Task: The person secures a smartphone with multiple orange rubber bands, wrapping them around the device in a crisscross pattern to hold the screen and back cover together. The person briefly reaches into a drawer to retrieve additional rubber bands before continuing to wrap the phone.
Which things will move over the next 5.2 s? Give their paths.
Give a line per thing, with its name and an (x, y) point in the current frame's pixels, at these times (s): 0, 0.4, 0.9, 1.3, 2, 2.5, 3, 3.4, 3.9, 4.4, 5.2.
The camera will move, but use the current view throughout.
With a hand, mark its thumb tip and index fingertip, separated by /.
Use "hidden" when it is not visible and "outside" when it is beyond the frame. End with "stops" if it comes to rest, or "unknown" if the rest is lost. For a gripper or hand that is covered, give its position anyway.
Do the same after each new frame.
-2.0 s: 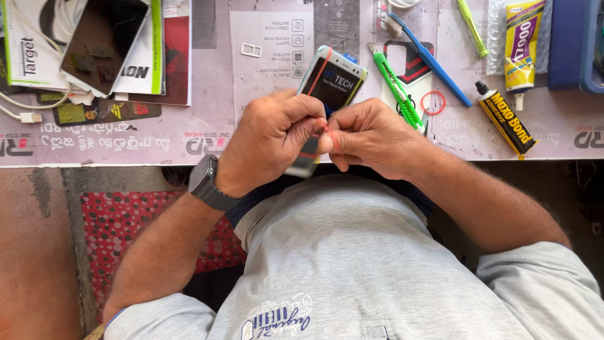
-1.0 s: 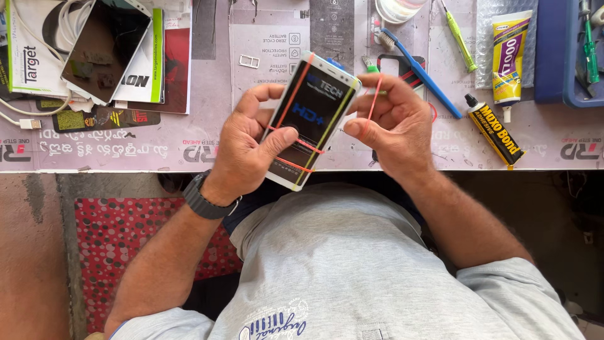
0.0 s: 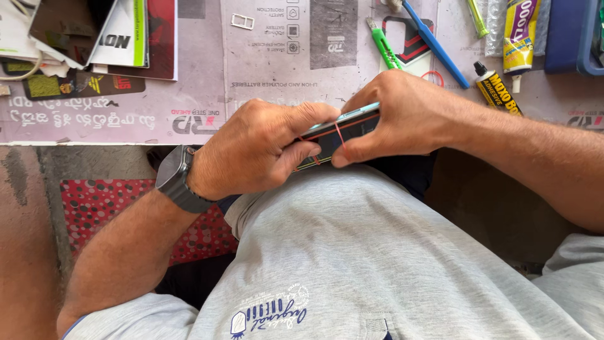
light blue smartphone with MT TECH screen: (326, 140) (298, 85) (247, 37) (259, 37) (337, 189) (320, 183) (303, 145) (273, 87) (315, 122) (330, 194) (314, 127)
pinkish-orange rubber band: (339, 134) (321, 110) (301, 91) (330, 103) (344, 177) (322, 180) (323, 138) (301, 111) (346, 157) (339, 185) (320, 134)
left hand: (319, 150)/(341, 112) (287, 99)/(292, 51) (228, 51)/outside (234, 64)/(220, 6) (335, 205)/(331, 137) (317, 185)/(319, 161) (294, 154)/(294, 130) (254, 93)/(251, 47) (307, 146)/(305, 116) (328, 201)/(319, 148) (294, 125)/(291, 120)
right hand: (341, 161)/(354, 136) (356, 202)/(375, 185) (373, 203)/(384, 179) (514, 174)/(440, 153) (371, 191)/(333, 123) (404, 201)/(344, 149) (412, 212)/(363, 168) (361, 195)/(366, 177) (445, 135)/(367, 111) (363, 196)/(324, 144) (365, 190)/(355, 157)

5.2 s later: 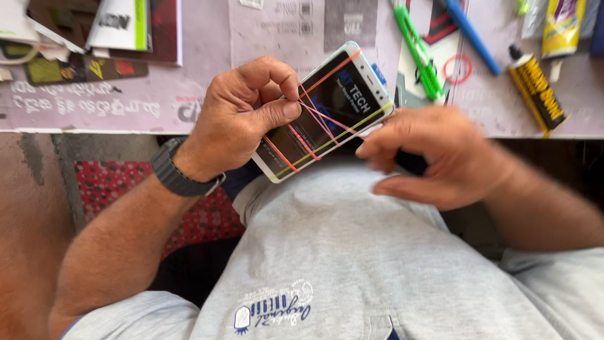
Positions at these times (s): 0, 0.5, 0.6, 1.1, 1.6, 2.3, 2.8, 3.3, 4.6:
light blue smartphone with MT TECH screen: (321, 111) (339, 90) (335, 96) (329, 106) (296, 106) (329, 93) (318, 84) (358, 113) (299, 116)
pinkish-orange rubber band: (327, 120) (331, 94) (328, 96) (326, 107) (301, 104) (329, 94) (328, 94) hidden (304, 121)
red-orange rubber band: (457, 69) (457, 69) (457, 69) (457, 69) (425, 80) (385, 94) (331, 118) hidden (396, 88)
left hand: (299, 109)/(295, 103) (310, 101)/(300, 62) (313, 107)/(304, 70) (302, 106)/(290, 95) (291, 102)/(279, 68) (332, 107)/(327, 84) (319, 101)/(323, 89) (335, 136)/(360, 92) (293, 93)/(308, 83)
right hand: (378, 184)/(367, 147) (362, 117)/(376, 82) (357, 109)/(356, 83) (351, 118)/(347, 92) (413, 84)/(418, 77) (393, 98)/(409, 87) (340, 138)/(340, 137) (386, 110)/(393, 88) (366, 118)/(366, 69)

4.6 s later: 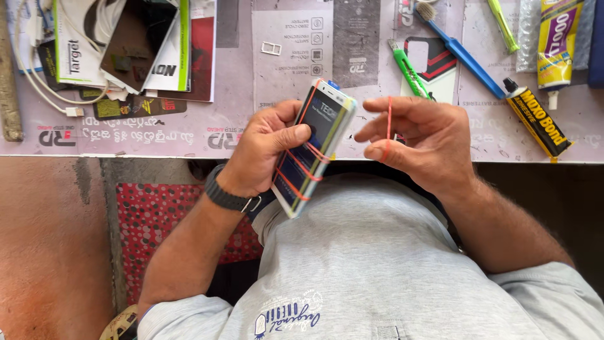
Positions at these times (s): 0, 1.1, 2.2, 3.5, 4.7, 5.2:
light blue smartphone with MT TECH screen: (311, 146) (319, 156) (339, 177) (286, 129) (335, 207) (308, 154)
pinkish-orange rubber band: (316, 151) (327, 162) hidden (290, 142) (336, 221) (309, 165)
red-orange rubber band: (389, 127) (366, 126) (342, 165) (360, 141) (364, 191) (336, 145)
left hand: (306, 127)/(321, 118) (313, 138)/(327, 130) (337, 185)/(334, 163) (276, 120)/(270, 76) (351, 208)/(370, 166) (314, 134)/(307, 116)
right hand: (371, 149)/(370, 106) (354, 140)/(355, 110) (343, 192)/(329, 145) (552, 191)/(469, 166) (379, 211)/(351, 156) (386, 225)/(355, 181)

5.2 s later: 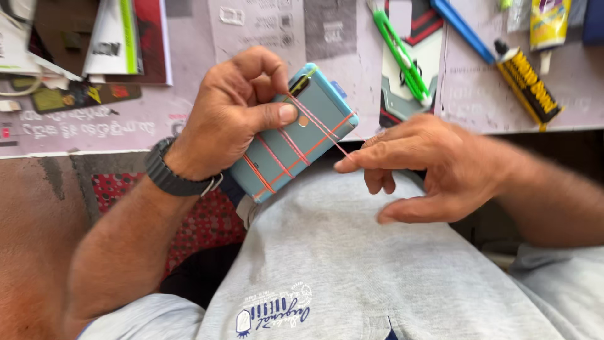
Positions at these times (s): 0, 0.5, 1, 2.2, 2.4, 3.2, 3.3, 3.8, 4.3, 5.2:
light blue smartphone with MT TECH screen: (291, 134) (289, 147) (292, 146) (262, 154) (262, 154) (264, 155) (264, 154) (287, 130) (288, 118) (286, 128)
pinkish-orange rubber band: (293, 146) (284, 153) (292, 150) (266, 162) (267, 162) (270, 164) (270, 164) (293, 136) (294, 123) (291, 133)
red-orange rubber band: (319, 123) (300, 123) (290, 122) (248, 136) (247, 135) (251, 137) (252, 137) (273, 109) (278, 90) (274, 105)
left hand: (295, 110)/(286, 89) (282, 106)/(292, 93) (258, 130)/(320, 122) (243, 142)/(243, 117) (246, 140)/(245, 119) (250, 140)/(246, 119) (249, 141)/(246, 119) (241, 141)/(217, 101) (265, 149)/(254, 140) (246, 146)/(229, 131)
right hand: (383, 209)/(345, 162) (326, 134)/(327, 79) (299, 112)/(307, 85) (292, 207)/(284, 153) (294, 205)/(285, 156) (294, 203)/(290, 161) (293, 202)/(289, 160) (316, 140)/(297, 120) (311, 143)/(299, 102) (308, 158)/(291, 110)

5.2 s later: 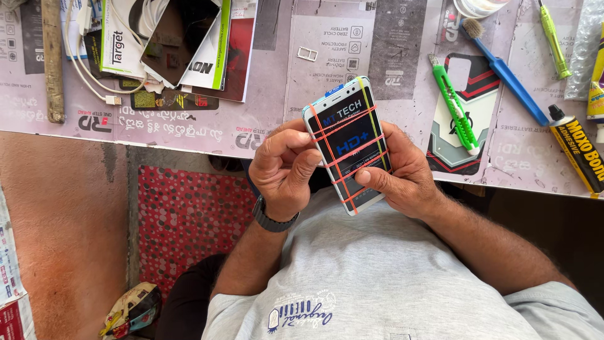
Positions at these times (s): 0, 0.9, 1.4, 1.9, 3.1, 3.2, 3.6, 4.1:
light blue smartphone with MT TECH screen: (351, 145) (330, 158) (342, 125) (347, 113) (453, 68) (468, 69) (424, 95) (430, 96)
pinkish-orange rubber band: (355, 151) (331, 160) (345, 127) (350, 118) (453, 65) (468, 65) (428, 93) (436, 92)
red-orange rubber band: (344, 124) (326, 129) (339, 97) (348, 85) (449, 23) (467, 19) (417, 56) (429, 53)
small white SIM tray: (307, 54) (307, 54) (307, 54) (307, 54) (307, 54) (307, 54) (324, 46) hidden
left hand: (314, 155)/(303, 140) (305, 131)/(306, 102) (311, 102)/(323, 82) (313, 89)/(373, 81) (293, 70)/(289, 46) (286, 63)/(285, 44) (312, 34)/(328, 32) (323, 34)/(330, 43)
right hand: (364, 175)/(355, 131) (348, 193)/(358, 118) (374, 136)/(362, 101) (377, 129)/(370, 99) (471, 99)/(458, 69) (489, 92)/(464, 78) (457, 110)/(429, 88) (462, 113)/(429, 96)

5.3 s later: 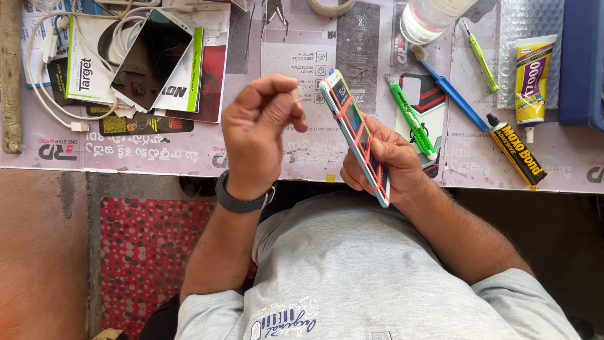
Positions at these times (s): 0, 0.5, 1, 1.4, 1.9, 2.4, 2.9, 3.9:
light blue smartphone with MT TECH screen: (355, 137) (347, 126) (330, 122) (330, 124) (337, 128) (354, 129) (355, 131) (368, 115)
pinkish-orange rubber band: (359, 133) (349, 122) (335, 127) (338, 128) (342, 132) (359, 131) (363, 131) (371, 110)
red-orange rubber band: (343, 108) (339, 96) (328, 101) (328, 100) (336, 106) (354, 106) (356, 108) (366, 90)
small white SIM tray: (295, 96) (282, 120) (291, 129) (292, 135) (296, 136) (298, 137) (300, 139) (277, 97)
left hand: (288, 95)/(293, 84) (308, 106)/(297, 102) (313, 113)/(292, 97) (310, 120)/(287, 106) (319, 125)/(294, 114) (343, 128)/(315, 122) (346, 130)/(321, 123) (281, 63)/(285, 73)
right hand: (380, 141)/(351, 130) (365, 135)/(343, 109) (339, 147)/(358, 93) (339, 152)/(370, 85) (342, 153)/(375, 90) (355, 151)/(386, 88) (357, 150)/(388, 88) (389, 128)/(379, 84)

